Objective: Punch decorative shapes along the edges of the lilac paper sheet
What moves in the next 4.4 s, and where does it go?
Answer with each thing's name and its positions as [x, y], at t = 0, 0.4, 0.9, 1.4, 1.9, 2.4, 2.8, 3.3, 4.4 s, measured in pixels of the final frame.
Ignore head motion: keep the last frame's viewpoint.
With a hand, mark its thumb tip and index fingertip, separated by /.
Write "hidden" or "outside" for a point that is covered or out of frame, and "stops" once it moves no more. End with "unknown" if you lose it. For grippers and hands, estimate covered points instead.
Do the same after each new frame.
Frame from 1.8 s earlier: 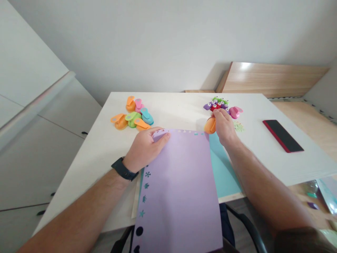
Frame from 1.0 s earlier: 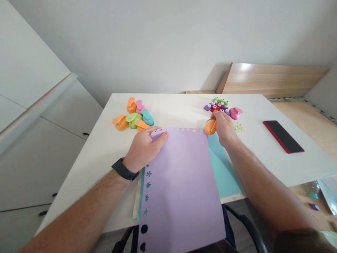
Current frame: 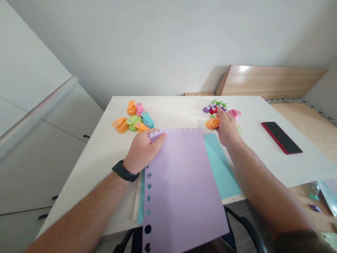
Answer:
lilac paper sheet: [182, 184] [182, 185] [182, 187] [183, 189] [183, 190] [182, 191] [181, 190] [182, 190] [171, 184]
left hand: [166, 135]/[166, 137] [167, 136]/[166, 140] [172, 141]/[171, 146] [172, 143]/[172, 146] [172, 143]/[172, 145] [172, 143]/[171, 146] [172, 143]/[171, 146] [170, 140]/[169, 143] [158, 135]/[155, 140]

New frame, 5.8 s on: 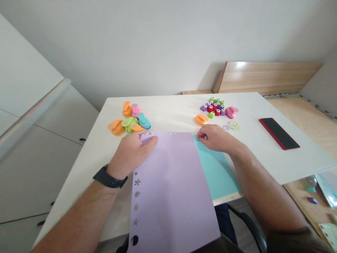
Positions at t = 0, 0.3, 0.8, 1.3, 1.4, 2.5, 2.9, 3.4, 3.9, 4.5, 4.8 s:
lilac paper sheet: [170, 188] [170, 190] [170, 190] [170, 190] [170, 190] [173, 196] [173, 199] [171, 200] [173, 200] [171, 201] [170, 201]
turquoise craft punch: [144, 122] [144, 122] [144, 122] [144, 122] [144, 122] [144, 122] [144, 122] [144, 122] [144, 122] [149, 118] [172, 110]
left hand: [157, 138]/[152, 146] [159, 141]/[155, 147] [159, 141]/[155, 147] [158, 140]/[156, 145] [158, 140]/[156, 145] [158, 139]/[158, 143] [157, 139]/[157, 144] [156, 140]/[159, 141] [156, 142]/[159, 143] [157, 142]/[159, 143] [154, 138]/[157, 141]
right hand: [202, 138]/[199, 141] [205, 138]/[200, 141] [209, 138]/[204, 140] [223, 130]/[220, 133] [223, 128]/[220, 129] [203, 118]/[203, 116] [202, 115]/[204, 113] [179, 124]/[180, 118] [138, 120]/[144, 117] [146, 118]/[151, 116] [170, 111]/[177, 109]

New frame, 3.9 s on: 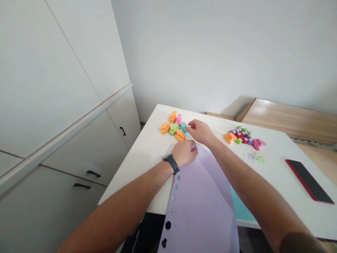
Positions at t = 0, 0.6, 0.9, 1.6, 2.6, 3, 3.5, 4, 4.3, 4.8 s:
lilac paper sheet: [202, 200] [201, 200] [202, 199] [208, 185] [208, 182] [208, 180] [208, 180] [211, 184] [213, 189] [210, 195]
turquoise craft punch: [184, 128] [189, 128] [213, 127] [233, 138] [235, 139] [233, 139] [231, 140] [228, 142] [223, 145] [220, 147]
left hand: [196, 148]/[196, 149] [197, 148]/[196, 150] [196, 144]/[196, 147] [198, 138]/[196, 140] unknown
right hand: [186, 127]/[188, 126] [190, 127]/[193, 127] [216, 128]/[219, 128] [239, 138]/[238, 134] [240, 137]/[238, 137] [240, 137]/[239, 137] [238, 140]/[238, 138] [237, 140]/[235, 137] [231, 142]/[228, 139] [228, 145]/[224, 140]

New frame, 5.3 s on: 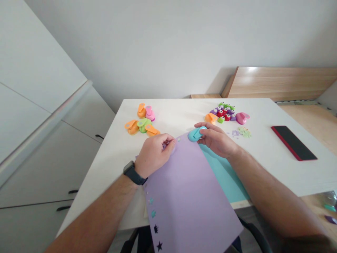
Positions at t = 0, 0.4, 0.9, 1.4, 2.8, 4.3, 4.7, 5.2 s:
right hand: [201, 130]/[197, 126] [198, 131]/[194, 129] [199, 130]/[194, 128] [198, 130]/[193, 133] [198, 131]/[193, 133] [199, 132]/[195, 131] [202, 130]/[198, 130] [205, 127]/[200, 128]

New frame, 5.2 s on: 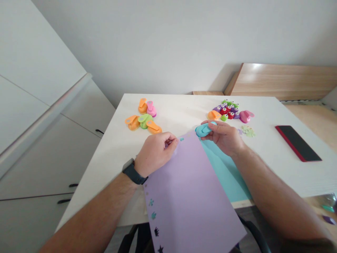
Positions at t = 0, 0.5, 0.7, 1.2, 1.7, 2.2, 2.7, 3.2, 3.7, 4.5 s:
turquoise craft punch: [204, 130] [203, 130] [203, 130] [200, 131] [200, 132] [200, 133] [198, 138] stops
right hand: [209, 124]/[204, 126] [208, 125]/[203, 125] [207, 126]/[202, 126] [204, 128]/[200, 127] [204, 128]/[199, 127] [203, 129]/[199, 128] [200, 135]/[196, 132] [198, 137]/[195, 131] [199, 136]/[195, 131] [198, 134]/[196, 131]

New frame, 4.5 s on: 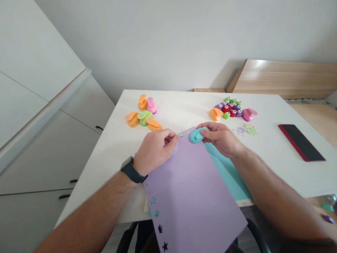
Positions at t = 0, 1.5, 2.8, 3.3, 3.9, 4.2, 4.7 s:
lilac paper sheet: [191, 187] [192, 186] [198, 189] [200, 189] [204, 198] stops
turquoise craft punch: [198, 135] [207, 126] [218, 119] [218, 119] [205, 124] [201, 128] [226, 119]
left hand: [179, 138]/[178, 142] [178, 137]/[177, 140] [172, 137]/[170, 141] [175, 140]/[173, 141] [178, 157]/[181, 158] [178, 156]/[181, 157] [177, 155]/[179, 155]
right hand: [200, 131]/[197, 129] [212, 121]/[207, 123] [223, 111]/[211, 125] [223, 111]/[211, 123] [215, 113]/[201, 128] [208, 118]/[200, 128] [230, 109]/[226, 118]

